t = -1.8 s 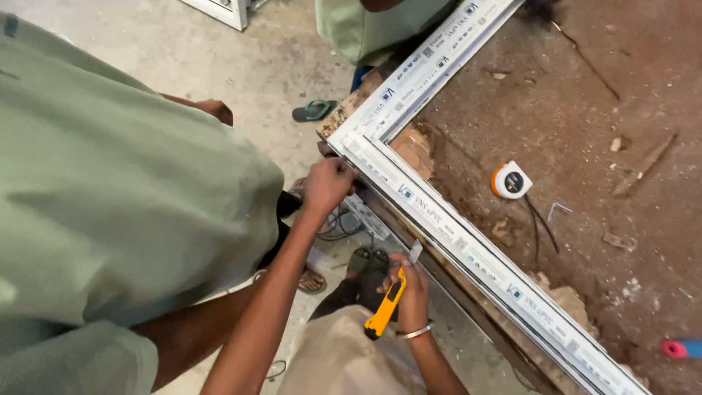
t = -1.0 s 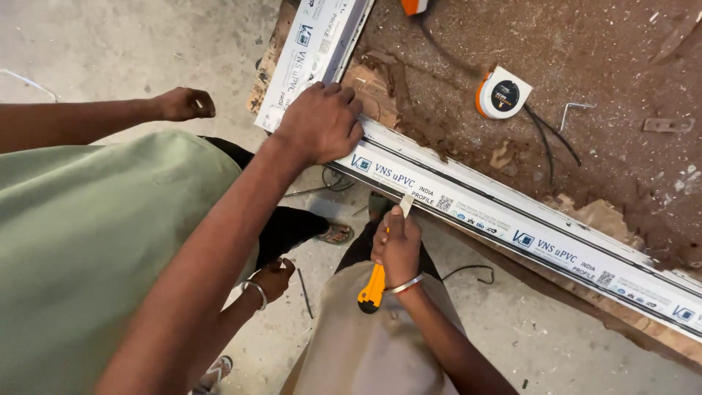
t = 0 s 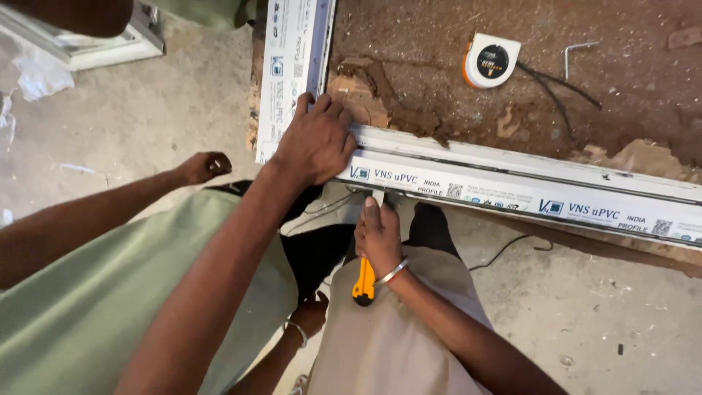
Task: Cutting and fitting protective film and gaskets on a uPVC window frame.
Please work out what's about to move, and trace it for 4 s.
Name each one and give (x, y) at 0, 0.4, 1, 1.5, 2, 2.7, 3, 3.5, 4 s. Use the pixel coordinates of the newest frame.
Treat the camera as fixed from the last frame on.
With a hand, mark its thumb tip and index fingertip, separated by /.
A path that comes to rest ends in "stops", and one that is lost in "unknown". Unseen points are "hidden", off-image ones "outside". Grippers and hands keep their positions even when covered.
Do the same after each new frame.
yellow utility knife: (367, 263) (336, 250) (300, 237) (354, 250) (413, 265) (360, 260) (349, 255) (348, 262) (446, 273)
left hand: (353, 135)/(344, 124) (355, 136)/(346, 125) (354, 134)/(346, 124) (349, 131)/(345, 121) (354, 130)/(343, 123) (352, 132)/(344, 123) (349, 133)/(342, 124) (351, 135)/(343, 127) (255, 145)/(250, 138)
right hand: (369, 198)/(367, 222) (337, 190)/(334, 211) (279, 183)/(281, 182) (267, 236)/(275, 240) (427, 196)/(417, 215) (366, 205)/(359, 223) (348, 195)/(341, 213) (355, 215)/(352, 227) (432, 243)/(430, 230)

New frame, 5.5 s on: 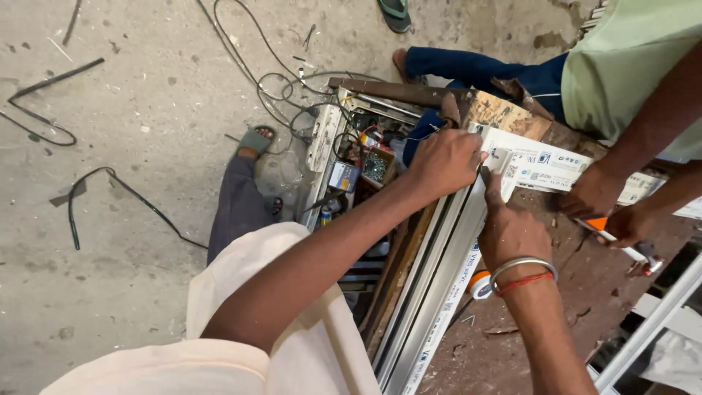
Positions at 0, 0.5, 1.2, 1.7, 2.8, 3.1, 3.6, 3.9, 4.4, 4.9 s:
yellow utility knife: (494, 204) (479, 256) (455, 274) (459, 288) (465, 282) (467, 307) (474, 369) (467, 367) (452, 393) (430, 249)
left hand: (486, 156)/(473, 155) (486, 160)/(472, 159) (463, 198)/(456, 190) (431, 298)/(449, 288) (435, 287)/(436, 281) (417, 271)/(436, 267) (415, 282)/(441, 272) (420, 280)/(440, 272) (408, 277)/(441, 266) (410, 307)/(424, 292)
right hand: (497, 225)/(492, 175) (477, 273)/(475, 223) (452, 281)/(449, 269) (436, 259)/(433, 254) (456, 284)/(458, 268) (450, 285)/(443, 274) (495, 382)/(483, 372) (487, 382)/(480, 373) outside (427, 262)/(437, 243)

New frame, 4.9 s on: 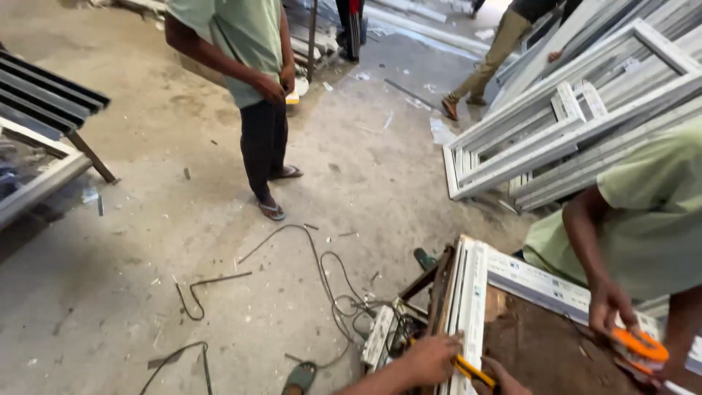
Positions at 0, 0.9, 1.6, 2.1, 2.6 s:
yellow utility knife: (474, 372) (496, 281) (485, 253) (485, 267) (481, 279)
left hand: (450, 373)/(460, 356) (460, 328)/(455, 310) (462, 306)/(456, 303) (467, 317)/(459, 308) (458, 297)/(455, 300)
right hand: (474, 387)/(480, 368) (501, 287)/(510, 295) (486, 263)/(495, 260) (497, 295)/(490, 261) (494, 310)/(488, 275)

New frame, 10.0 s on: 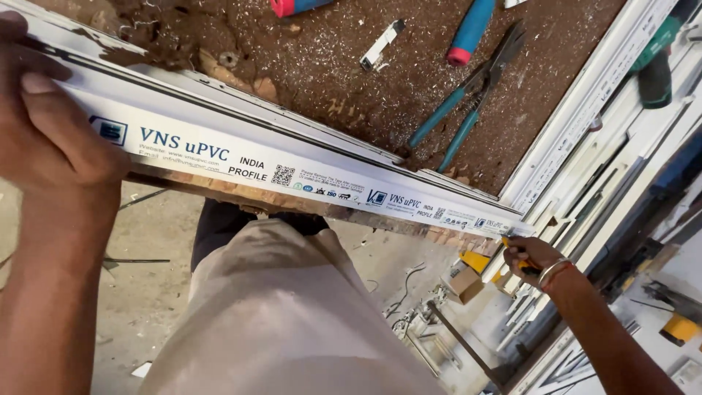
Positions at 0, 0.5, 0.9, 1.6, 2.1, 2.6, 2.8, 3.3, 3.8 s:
yellow utility knife: (523, 259) (512, 255) (505, 260) (491, 261) (473, 259) (459, 265) (452, 265) (431, 266) (423, 259)
left hand: (35, 96)/(59, 76) (66, 89)/(19, 53) (21, 85)/(57, 77) (33, 80)/(24, 66) (46, 76)/(8, 46) (25, 69)/outside (20, 65)/(3, 34) (10, 67)/(2, 44) (6, 65)/outside
right hand: (509, 239)/(510, 241) (499, 234)/(504, 241) (492, 235)/(490, 241) (479, 236)/(474, 234) (463, 234)/(456, 232) (447, 236)/(434, 229) (438, 233)/(423, 225) (418, 232)/(404, 222) (408, 225)/(396, 214)

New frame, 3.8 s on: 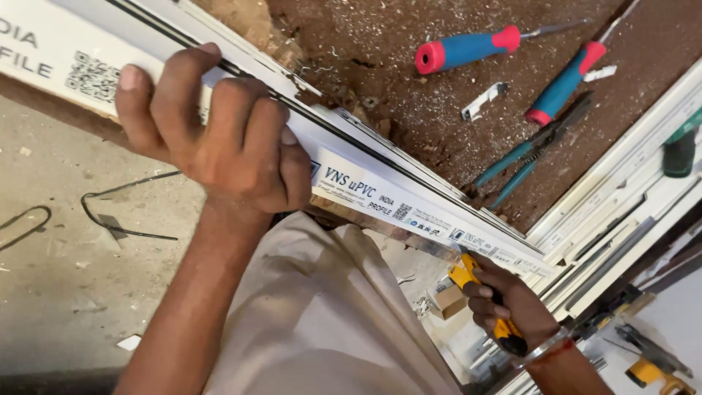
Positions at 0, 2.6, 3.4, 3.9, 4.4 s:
yellow utility knife: (487, 301) (426, 312) (360, 278) (263, 274) (29, 271)
left hand: (280, 130)/(274, 106) outside unknown
right hand: (478, 269)/(461, 255) (426, 276)/(424, 295) (362, 247)/(365, 263) (270, 225)/(263, 243) (64, 179)/(31, 222)

